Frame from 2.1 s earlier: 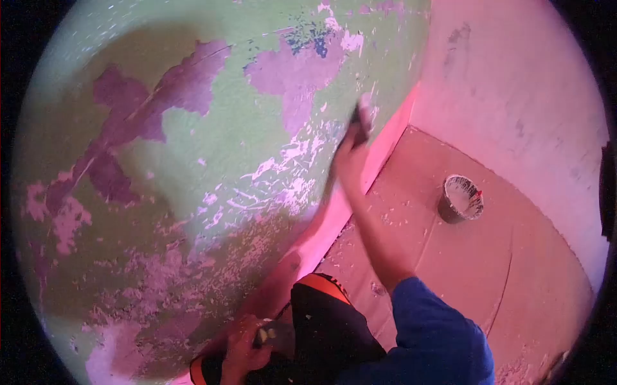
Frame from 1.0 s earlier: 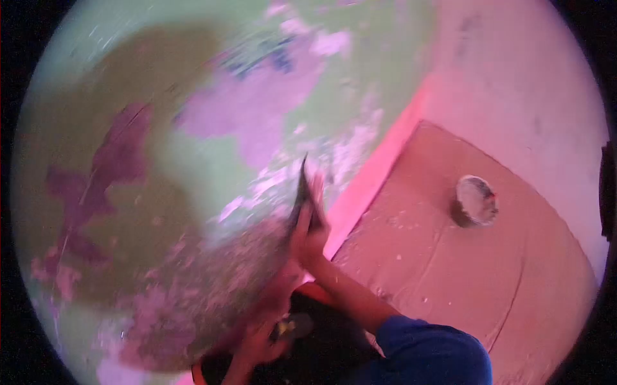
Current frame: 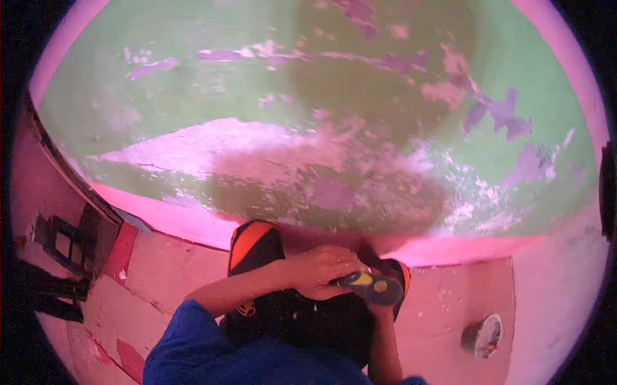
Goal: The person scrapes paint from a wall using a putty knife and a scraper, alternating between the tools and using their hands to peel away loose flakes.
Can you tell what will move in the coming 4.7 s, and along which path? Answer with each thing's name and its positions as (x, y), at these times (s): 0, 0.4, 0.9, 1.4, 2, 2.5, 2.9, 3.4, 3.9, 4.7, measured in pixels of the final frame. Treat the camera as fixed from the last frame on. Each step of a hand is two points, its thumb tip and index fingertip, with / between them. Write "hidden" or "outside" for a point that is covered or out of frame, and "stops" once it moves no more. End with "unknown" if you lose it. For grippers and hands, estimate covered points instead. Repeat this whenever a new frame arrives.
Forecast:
wide scraper with black and yellow handle: (355, 280) (381, 280) (386, 305) (376, 330) (376, 219) (376, 221) (376, 229) (372, 234) (341, 252) (328, 229)
small metal putty knife: (402, 291) (412, 313) (407, 309) (407, 309) (407, 309) (407, 309) (407, 309) (407, 309) hidden hidden
left hand: (350, 286)/(367, 269) (360, 286)/(378, 269) (373, 283)/(392, 258) (354, 257)/(362, 255) (373, 204)/(367, 214) (371, 207)/(366, 219) (382, 207)/(376, 214) (379, 219)/(372, 231) (335, 230)/(334, 239) (318, 199)/(320, 209)
right hand: (380, 265)/(383, 251) (431, 307)/(431, 315) (369, 320)/(375, 314) (364, 338)/(365, 335) (359, 237)/(353, 227) (359, 236)/(354, 228) (360, 235)/(360, 226) (359, 245)/(352, 237) (323, 262)/(311, 261) (319, 240)/(312, 235)

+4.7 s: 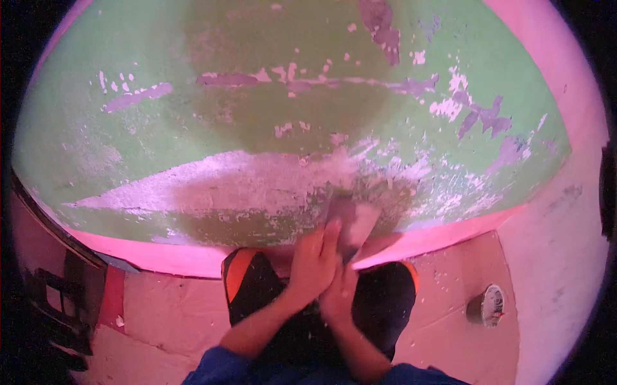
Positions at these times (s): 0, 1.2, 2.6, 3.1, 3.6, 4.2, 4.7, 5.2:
wide scraper with black and yellow handle: (344, 245) (350, 282) (355, 220) (345, 235) (352, 234) (351, 231) (356, 227) (345, 247)
left hand: (337, 220)/(335, 228) (305, 200)/(298, 199) (349, 202)/(350, 218) (339, 214)/(339, 223) (348, 212)/(349, 206) (343, 219)/(342, 224) (349, 207)/(351, 212) (340, 224)/(340, 223)
right hand: (334, 257)/(324, 253) (346, 295)/(343, 288) (347, 246)/(337, 238) (334, 256)/(331, 244) (344, 255)/(335, 241) (334, 258)/(337, 243) (342, 256)/(336, 243) (332, 263)/(321, 257)

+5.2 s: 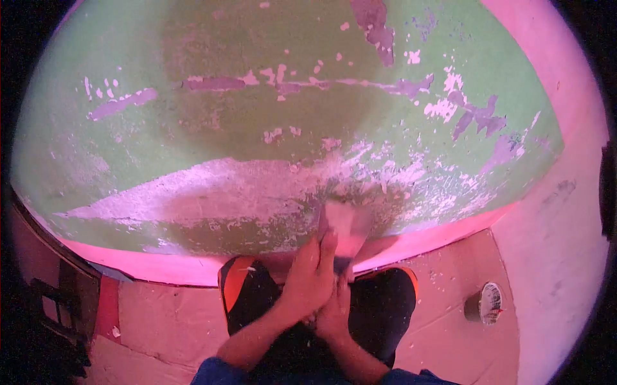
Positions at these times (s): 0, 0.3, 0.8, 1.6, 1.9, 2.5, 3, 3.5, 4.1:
wide scraper with black and yellow handle: (339, 254) (338, 257) (356, 224) (346, 241) (354, 239) (354, 236) (349, 235) (348, 248) (347, 246)
left hand: (334, 231)/(333, 229) (333, 228)/(334, 227) (344, 211)/(345, 217) (341, 213)/(345, 229) (342, 217)/(345, 226) (343, 217)/(347, 221) (342, 217)/(343, 231) (350, 205)/(353, 224) (343, 204)/(350, 226)
right hand: (327, 270)/(315, 265) (326, 275)/(312, 266) (340, 259)/(332, 247) (334, 262)/(320, 255) (334, 269)/(323, 262) (338, 268)/(323, 262) (335, 263)/(334, 247) (340, 266)/(328, 256) (340, 259)/(321, 258)

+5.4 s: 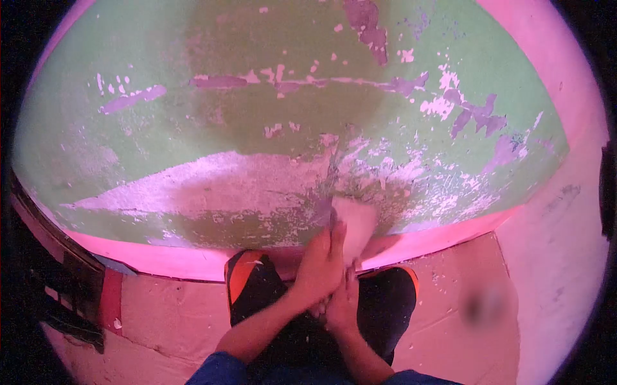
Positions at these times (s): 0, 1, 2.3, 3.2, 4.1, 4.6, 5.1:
wide scraper with black and yellow handle: (347, 251) (356, 251) (377, 265) (375, 273) (385, 261) (373, 273) (349, 260)
left hand: (341, 220)/(341, 230) (345, 219)/(344, 227) (331, 178)/(342, 177) (330, 191)/(347, 183) (342, 132)/(356, 140) (331, 276)/(344, 269) (332, 246)/(360, 251)
right hand: (338, 264)/(323, 263) (341, 269)/(326, 261) (374, 274)/(366, 286) (371, 280)/(365, 286) (379, 278)/(384, 258) (365, 292)/(370, 272) (341, 276)/(343, 258)

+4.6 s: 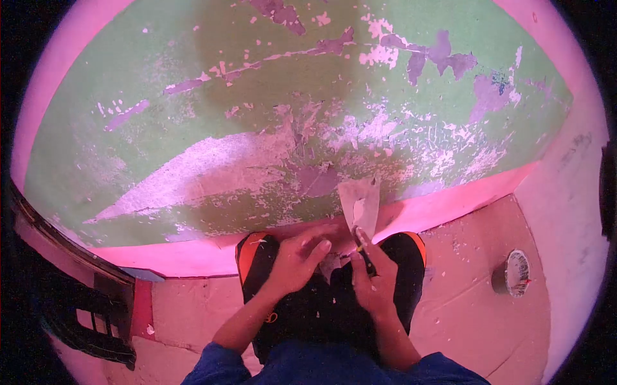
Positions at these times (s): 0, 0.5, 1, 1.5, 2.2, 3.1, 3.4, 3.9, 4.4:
wide scraper with black and yellow handle: (362, 235) (339, 225) (356, 180) (376, 184) (379, 178) (372, 238) (395, 245) (460, 128) (434, 125)
left hand: (321, 242)/(334, 235) (319, 212)/(352, 216) (340, 170)/(372, 187) (360, 161)/(394, 184) (365, 157)/(391, 177) (365, 203)/(382, 219) (378, 213)/(398, 227) (364, 211)/(366, 212) (355, 194)/(358, 189)
right hand: (356, 256)/(359, 235) (332, 242)/(332, 223) (345, 210)/(346, 190) (363, 209)/(369, 189) (367, 204)/(373, 187) (381, 277)/(394, 240) (408, 257)/(411, 247) (528, 120)/(525, 143) (529, 124)/(530, 138)

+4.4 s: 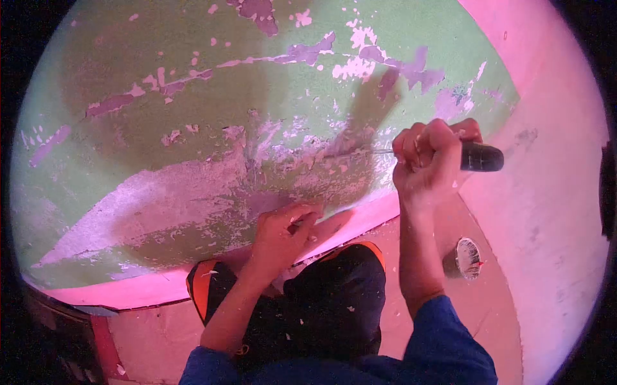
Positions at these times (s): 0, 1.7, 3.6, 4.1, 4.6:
wide scraper with black and yellow handle: (415, 153) (396, 175) (382, 195) (422, 208) (393, 192)
left hand: (315, 219)/(316, 212) (302, 222)/(303, 215) (257, 212)/(253, 214) stops
right hand: (516, 162)/(513, 173) (467, 179)/(456, 189) (412, 199)/(408, 210) (505, 247)/(459, 270) (338, 207)/(338, 192)

